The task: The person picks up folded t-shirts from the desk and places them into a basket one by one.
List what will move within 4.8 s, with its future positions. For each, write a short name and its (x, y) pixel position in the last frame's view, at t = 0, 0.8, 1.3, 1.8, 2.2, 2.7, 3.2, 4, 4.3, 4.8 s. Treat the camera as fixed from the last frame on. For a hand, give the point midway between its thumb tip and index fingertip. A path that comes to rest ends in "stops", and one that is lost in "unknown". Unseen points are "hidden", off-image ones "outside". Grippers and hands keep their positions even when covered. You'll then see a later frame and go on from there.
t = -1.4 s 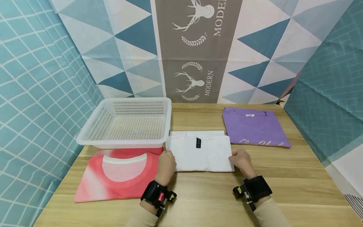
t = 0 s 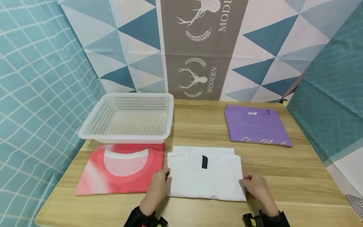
folded white t-shirt: (205, 174) (204, 174) (204, 173) (205, 172) (206, 171) (207, 169) (204, 161) (173, 138) (158, 130) (139, 119)
left hand: (167, 178) (168, 160) (173, 158) (174, 155) (174, 154) (171, 156) (165, 150) (129, 126) (113, 120) (92, 108)
right hand: (239, 183) (235, 167) (229, 163) (231, 162) (234, 164) (238, 163) (238, 154) (208, 131) (195, 124) (179, 112)

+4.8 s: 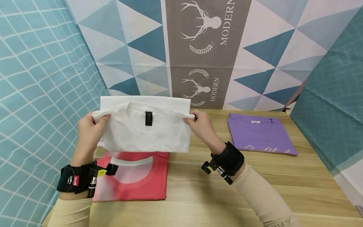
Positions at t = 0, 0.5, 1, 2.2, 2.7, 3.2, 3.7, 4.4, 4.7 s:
folded white t-shirt: (146, 125) (134, 117) (129, 119) (133, 130) (136, 128) (139, 131) stops
left hand: (102, 114) (89, 105) (85, 107) (97, 127) (104, 128) (104, 128) (104, 128) (97, 144) (90, 174)
right hand: (183, 118) (170, 110) (162, 111) (159, 127) (158, 127) (160, 126) (158, 125) (160, 143) (162, 171)

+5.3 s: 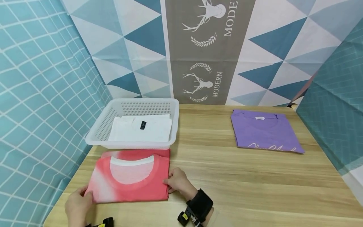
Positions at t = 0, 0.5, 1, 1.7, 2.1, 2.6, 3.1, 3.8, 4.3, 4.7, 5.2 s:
folded red and pink t-shirt: (131, 176) (140, 180) (157, 180) (183, 178) (200, 178) (203, 178) stops
left hand: (83, 191) (92, 195) (112, 194) (143, 189) (159, 187) (161, 177) (166, 164) (170, 162) (168, 163) (171, 164) (171, 165)
right hand: (161, 185) (175, 187) (192, 188) (219, 190) (236, 192) (241, 176) (238, 166) (231, 166) (231, 165) (231, 166) (233, 168)

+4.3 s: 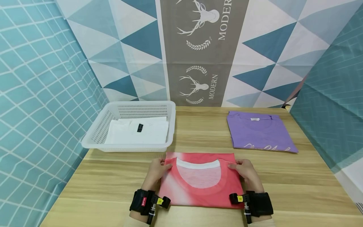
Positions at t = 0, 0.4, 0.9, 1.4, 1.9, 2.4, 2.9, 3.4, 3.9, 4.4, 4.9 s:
folded red and pink t-shirt: (200, 179) (201, 179) (202, 179) (203, 179) (202, 180) (202, 180) (202, 177) (197, 173) (194, 170) (189, 166) (182, 160)
left hand: (165, 165) (168, 166) (168, 166) (171, 167) (170, 166) (168, 167) (164, 165) (158, 163) (154, 160) (148, 158) (140, 152)
right hand: (228, 166) (227, 167) (229, 168) (233, 169) (232, 170) (232, 172) (234, 170) (230, 168) (227, 164) (223, 160) (216, 156)

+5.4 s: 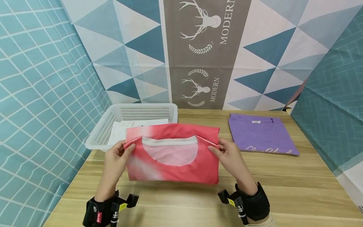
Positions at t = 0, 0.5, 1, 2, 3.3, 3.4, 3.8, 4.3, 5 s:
folded red and pink t-shirt: (172, 153) (162, 147) (151, 141) (138, 127) (129, 114) (129, 114) (129, 119) (131, 126) (130, 129)
left hand: (130, 144) (118, 140) (106, 133) (89, 117) (82, 102) (83, 103) (85, 109) (89, 120) (92, 128)
right hand: (207, 147) (196, 139) (184, 132) (175, 119) (164, 108) (164, 109) (162, 113) (160, 122) (157, 128)

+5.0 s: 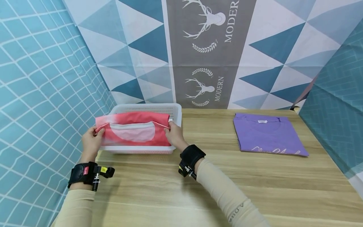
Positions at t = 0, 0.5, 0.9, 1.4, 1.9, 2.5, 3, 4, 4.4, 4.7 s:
folded red and pink t-shirt: (134, 130) (138, 130) (143, 132) stops
left hand: (96, 129) (106, 125) (105, 127) (108, 129) (108, 128) (123, 129) (152, 131) (212, 156) (227, 159) (230, 157)
right hand: (161, 129) (160, 129) (160, 129) (160, 130) (160, 129) (166, 132) (186, 132) (250, 147) (270, 158) (277, 161)

